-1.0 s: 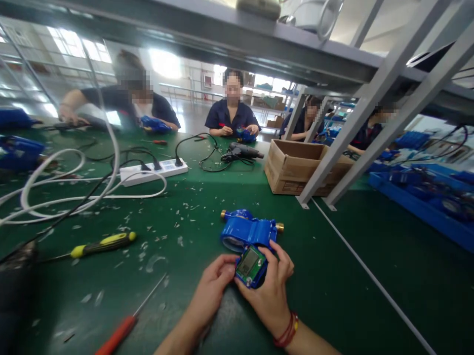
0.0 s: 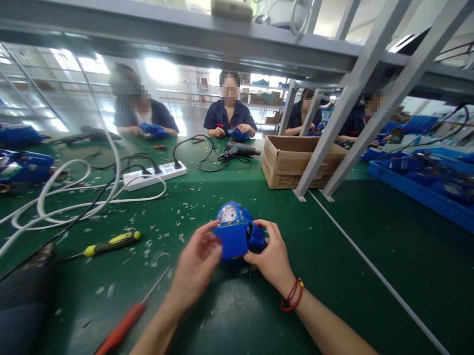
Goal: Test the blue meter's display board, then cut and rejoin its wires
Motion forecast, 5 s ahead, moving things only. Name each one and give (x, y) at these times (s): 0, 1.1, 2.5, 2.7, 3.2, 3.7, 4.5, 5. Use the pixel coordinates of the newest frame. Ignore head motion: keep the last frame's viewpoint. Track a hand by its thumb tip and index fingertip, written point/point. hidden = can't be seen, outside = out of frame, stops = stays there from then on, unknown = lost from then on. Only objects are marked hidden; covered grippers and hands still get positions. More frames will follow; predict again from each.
blue water meter with wired display module: (237, 231) (275, 240) (269, 241) (264, 248) (252, 290) (252, 310) (247, 301) (256, 313)
left hand: (220, 245)/(217, 223) (291, 282)/(283, 245) (267, 270)/(255, 255) (257, 276)/(256, 262) (221, 319)/(235, 313) (227, 345)/(216, 288) outside/(216, 322) unknown
right hand: (243, 251)/(252, 224) (301, 247)/(297, 226) (292, 251)/(287, 221) (286, 266)/(287, 235) (274, 353)/(283, 332) outside outside/(261, 339) outside

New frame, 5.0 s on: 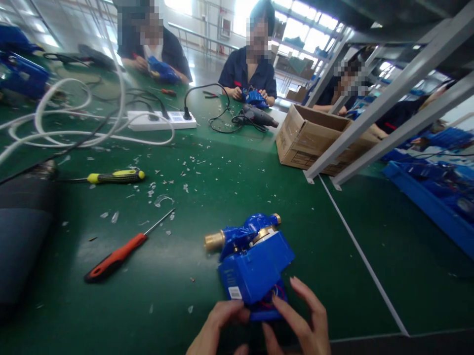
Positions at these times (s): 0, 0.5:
right hand: (275, 316)/(271, 301) (261, 310)/(291, 280)

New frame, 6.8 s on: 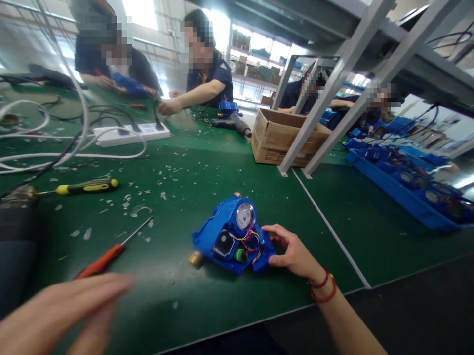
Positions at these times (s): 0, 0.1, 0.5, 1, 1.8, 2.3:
right hand: (268, 262)/(261, 229) (269, 262)/(261, 230) (267, 265)/(262, 231) (265, 266)/(263, 230) (260, 270)/(257, 232) (263, 271)/(257, 235)

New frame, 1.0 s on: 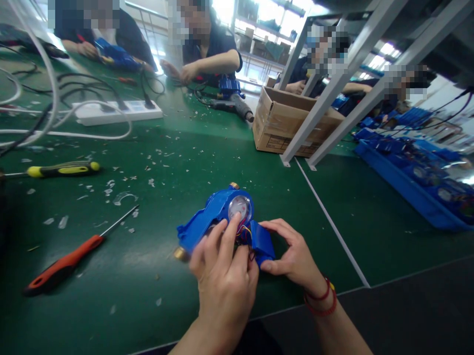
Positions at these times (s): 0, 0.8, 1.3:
left hand: (251, 250)/(250, 253) (241, 257)/(244, 258) (242, 254)/(248, 246)

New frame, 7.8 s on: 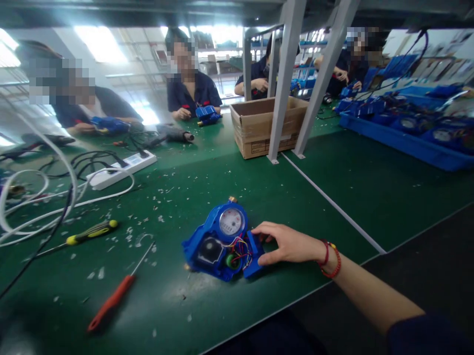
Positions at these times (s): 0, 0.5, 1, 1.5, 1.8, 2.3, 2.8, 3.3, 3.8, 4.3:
right hand: (261, 269)/(248, 233) (258, 263)/(253, 235) (258, 267)/(256, 239) (258, 277)/(255, 242) (259, 274)/(256, 242) (258, 275)/(255, 244) (258, 275)/(251, 240) stops

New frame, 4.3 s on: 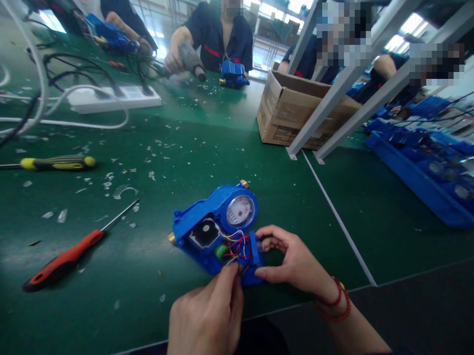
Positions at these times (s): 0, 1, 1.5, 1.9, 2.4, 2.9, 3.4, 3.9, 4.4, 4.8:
left hand: (236, 281)/(240, 270) (231, 263)/(232, 280) (215, 269)/(214, 292) unknown
right hand: (255, 278)/(256, 238) (252, 281)/(251, 241) (252, 276)/(251, 241) (252, 275)/(252, 240) (250, 279)/(251, 244) (251, 278)/(250, 244) (251, 269)/(248, 243) (251, 272)/(250, 246) (252, 288)/(256, 249) (255, 281)/(255, 246)

